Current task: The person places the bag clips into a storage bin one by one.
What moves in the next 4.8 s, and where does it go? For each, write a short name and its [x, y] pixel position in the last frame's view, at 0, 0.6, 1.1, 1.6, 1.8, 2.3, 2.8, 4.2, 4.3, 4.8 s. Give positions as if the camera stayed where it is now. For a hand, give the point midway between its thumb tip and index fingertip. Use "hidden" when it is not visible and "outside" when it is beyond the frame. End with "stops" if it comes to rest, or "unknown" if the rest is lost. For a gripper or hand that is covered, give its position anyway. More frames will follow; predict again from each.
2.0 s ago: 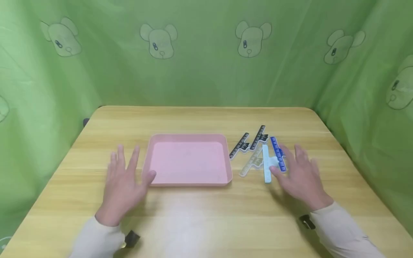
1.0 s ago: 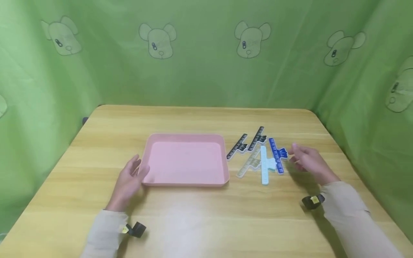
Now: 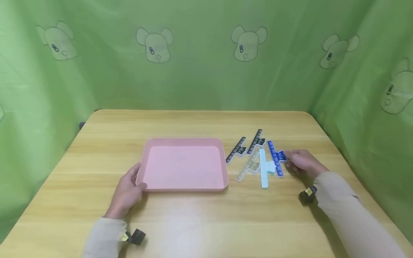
dark blue piano-print bag clip: [276, 158] [275, 159] [277, 160] [278, 158] [278, 158] [278, 157] [278, 157] [273, 154] [272, 154] [268, 152]
right hand: [292, 157] [290, 158] [292, 158] [293, 156] [293, 156] [294, 155] [293, 153] [288, 151] [287, 151] [283, 149]

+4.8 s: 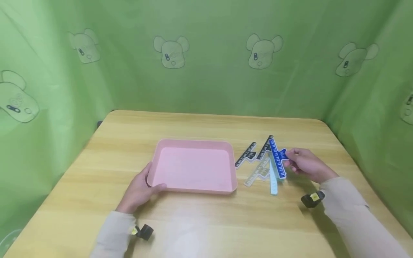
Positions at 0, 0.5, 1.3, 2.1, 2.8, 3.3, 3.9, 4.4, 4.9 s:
dark blue piano-print bag clip: [278, 158] [276, 157] [269, 157] [261, 157] [257, 157] [255, 156] [252, 156] [249, 154] [245, 154]
right hand: [294, 155] [290, 154] [285, 154] [277, 153] [273, 154] [271, 153] [267, 153] [265, 151] [261, 151]

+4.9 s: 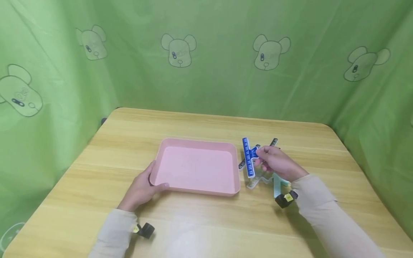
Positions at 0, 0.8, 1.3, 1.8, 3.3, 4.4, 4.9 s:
dark blue piano-print bag clip: [249, 156] [244, 157] [241, 157] [238, 158] [232, 161] [229, 166] [229, 168]
right hand: [265, 154] [259, 155] [257, 155] [254, 155] [248, 158] [245, 162] [244, 164]

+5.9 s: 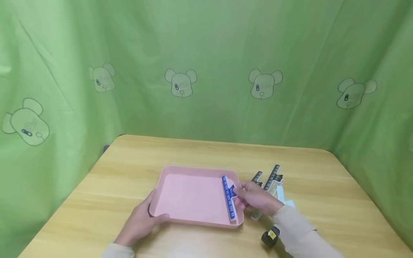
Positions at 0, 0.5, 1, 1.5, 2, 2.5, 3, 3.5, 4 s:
right hand: [244, 191] [243, 191] [243, 193] [243, 192] [250, 188] [256, 188] [265, 189] [271, 188] [274, 188]

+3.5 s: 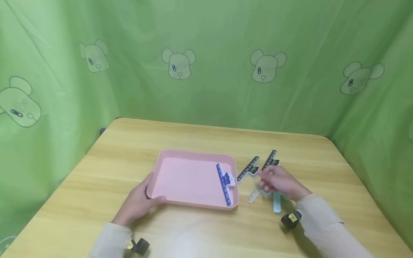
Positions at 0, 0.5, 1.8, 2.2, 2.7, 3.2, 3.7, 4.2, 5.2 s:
right hand: [268, 175] [271, 175] [277, 174] [278, 173] [280, 171] [284, 170] [284, 167] [286, 167] [286, 164]

